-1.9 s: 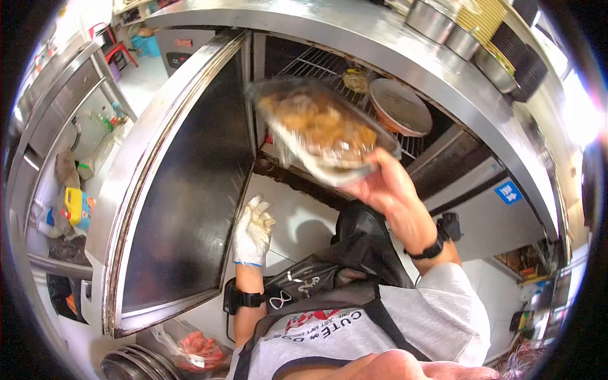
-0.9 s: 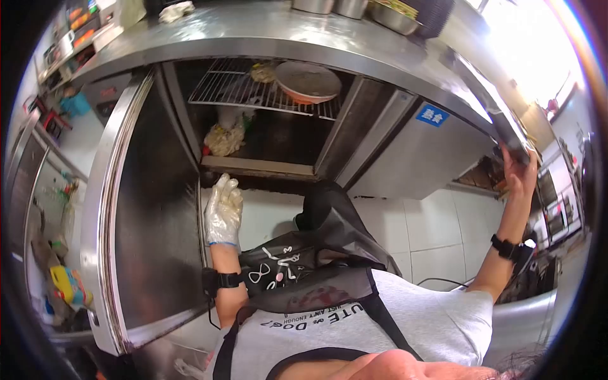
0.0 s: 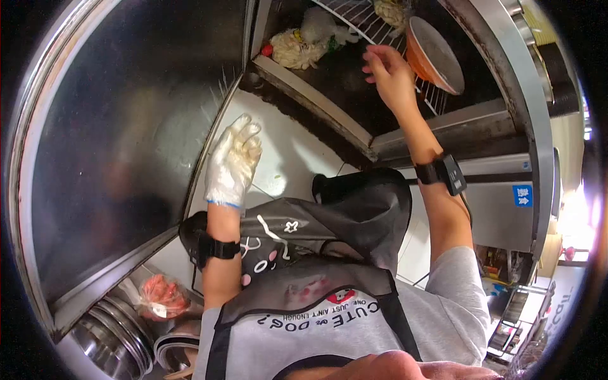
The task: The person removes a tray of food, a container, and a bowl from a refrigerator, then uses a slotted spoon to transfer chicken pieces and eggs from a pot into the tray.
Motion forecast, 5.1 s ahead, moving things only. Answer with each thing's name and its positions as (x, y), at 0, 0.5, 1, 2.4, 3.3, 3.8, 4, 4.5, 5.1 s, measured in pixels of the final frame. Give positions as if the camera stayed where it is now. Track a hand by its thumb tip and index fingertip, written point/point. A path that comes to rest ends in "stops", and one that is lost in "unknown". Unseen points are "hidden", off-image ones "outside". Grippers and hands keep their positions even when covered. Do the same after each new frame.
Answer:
clear container with blue-rimmed lid: hidden hidden hidden outside (349, 108) (552, 155) (576, 191) (565, 176) (565, 176)
orange and white bowl: (433, 55) (433, 55) (433, 55) (433, 55) (433, 55) (433, 55) (433, 55) (433, 55) (445, 66)
left hand: (232, 129)/(247, 117) (200, 144)/(213, 134) (182, 184)/(190, 167) (202, 162)/(219, 149) (228, 148)/(245, 140) (269, 136)/(284, 133) (256, 137)/(276, 132) (253, 140)/(270, 135) (228, 152)/(246, 143)
right hand: (369, 55)/(367, 49) outside outside outside (458, 188)/(425, 149) unknown

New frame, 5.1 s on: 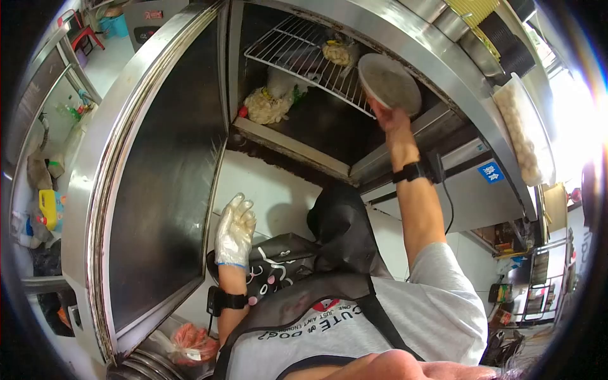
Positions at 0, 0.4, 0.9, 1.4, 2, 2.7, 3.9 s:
orange and white bowl: (389, 85) (342, 96) (289, 44) outside hidden hidden hidden
left hand: (228, 207)/(240, 198) (225, 206)/(237, 197) (238, 205)/(249, 196) (229, 214)/(241, 204) (232, 209)/(242, 201) (216, 226)/(221, 216) (219, 232)/(224, 220)
right hand: (391, 99)/(385, 93) (362, 131)/(354, 120) (421, 97)/(368, 70) outside (360, 78)/(354, 78) (381, 41)/(379, 42) (383, 47)/(388, 46)

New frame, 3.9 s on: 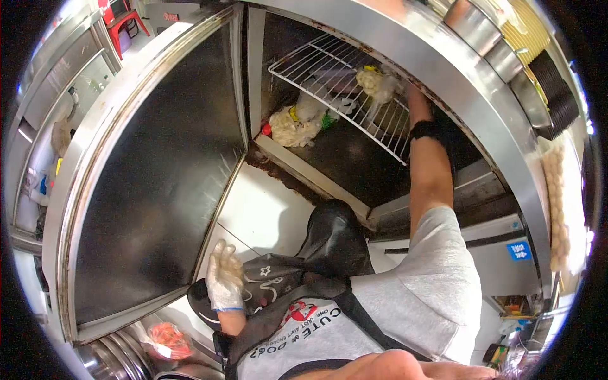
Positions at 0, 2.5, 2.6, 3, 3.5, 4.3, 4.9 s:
clear plastic bag of meat: (404, 87) (528, 107) stops
plastic-wrapped black bowl of chicken: hidden hidden hidden hidden (421, 92) (258, 164) (255, 230)
left hand: (211, 254)/(221, 243) (214, 247)/(227, 238) (215, 247)/(228, 238) (223, 240)/(237, 231) (226, 242)/(241, 232) (217, 198)/(244, 184) (35, 160)/(35, 164)
right hand: (426, 80)/(431, 79) (344, 57)/(344, 51) (415, 75)/(410, 72) (444, 94)/(434, 85) (430, 93)/(427, 88) (284, 185)/(275, 173) (300, 252)/(285, 230)

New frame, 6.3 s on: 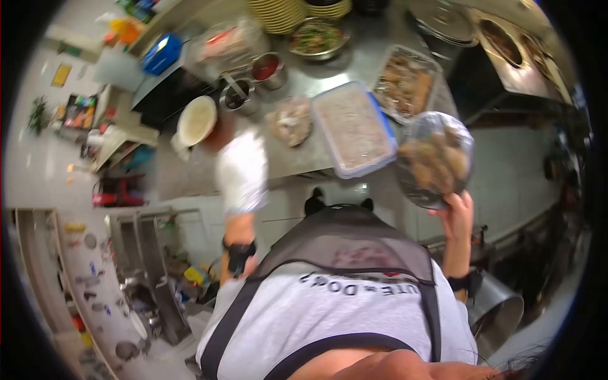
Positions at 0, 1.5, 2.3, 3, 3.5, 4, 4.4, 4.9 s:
plastic-wrapped black bowl of chicken: (434, 159) (517, 146) (512, 73) (397, 32) stops
sheet of clear plastic wrap: (406, 84) (406, 84) (406, 84) (406, 84) (400, 87) (409, 77) (407, 78) (426, 73)
left hand: (259, 147)/(256, 136) (465, 89)/(465, 85) (454, 39)/(449, 37) (486, 163)/(475, 161) (440, 115)/(433, 113) (428, 123)/(422, 120) (416, 163)/(409, 160) (424, 116)/(419, 112)
right hand: (448, 196)/(443, 181) (514, 174)/(508, 167) (520, 94)/(513, 90) (411, 37)/(405, 43) (427, 71)/(426, 75) (401, 106)/(394, 103) (402, 114)/(397, 117) (452, 60)/(449, 62)

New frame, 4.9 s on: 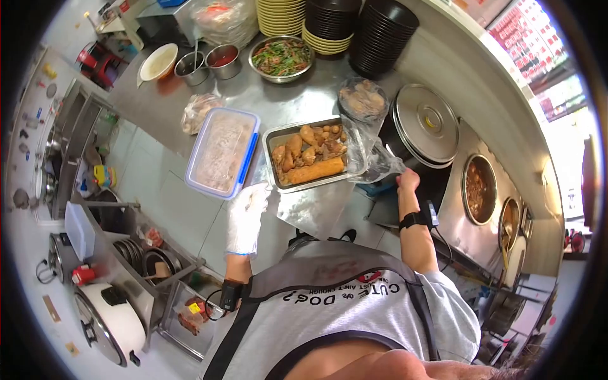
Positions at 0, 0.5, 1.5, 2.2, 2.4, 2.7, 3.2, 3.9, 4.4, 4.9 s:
metal tray of braised food: (312, 153) (313, 159) (471, 274) (487, 249) stops
sheet of clear plastic wrap: (372, 157) (355, 169) (469, 291) (484, 272) (500, 280) (520, 297) (532, 274) hidden hidden hidden
left hand: (261, 194)/(266, 187) (277, 194)/(281, 185) (501, 279)/(500, 275) (492, 259)/(493, 256) (494, 260)/(495, 255) (494, 258)/(495, 253) (496, 251)/(497, 245) (497, 254)/(497, 245) (499, 249)/(499, 243) (520, 236)/(520, 231)
right hand: (406, 166)/(403, 165) (355, 184)/(353, 183) (460, 301)/(460, 295) (480, 280)/(478, 282) (499, 287)/(497, 287) (529, 304)/(529, 302) (539, 278)/(540, 278) (531, 272)/(530, 269) (527, 287)/(526, 284) (523, 296)/(523, 292)

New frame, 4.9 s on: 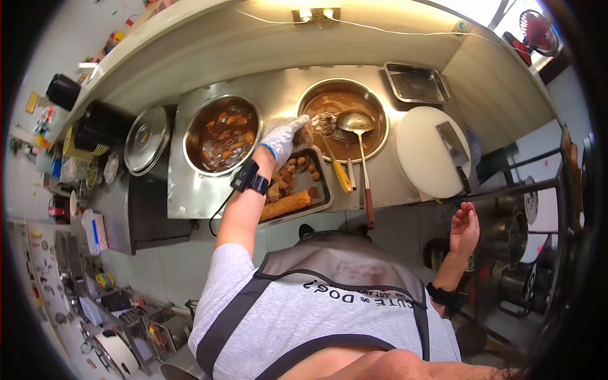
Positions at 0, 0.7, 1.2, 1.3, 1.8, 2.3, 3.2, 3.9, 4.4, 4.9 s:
piece of braised meat: (304, 136) (335, 118) hidden hidden hidden hidden hidden hidden hidden hidden
handful of meat and small egg: hidden hidden hidden hidden hidden hidden hidden (400, 86) (419, 93) (419, 93)
left hand: (303, 131)/(307, 121) (334, 121)/(334, 116) (316, 186)/(315, 185) (312, 183)/(313, 181) (309, 162)/(304, 162) (302, 164)/(297, 164) (315, 169)/(310, 163) (413, 84)/(412, 86) (407, 71)/(405, 70) (278, 167)/(277, 161)
right hand: (472, 211)/(469, 203) (478, 206)/(474, 198) (452, 181)/(447, 175) (452, 182)/(447, 176) stops

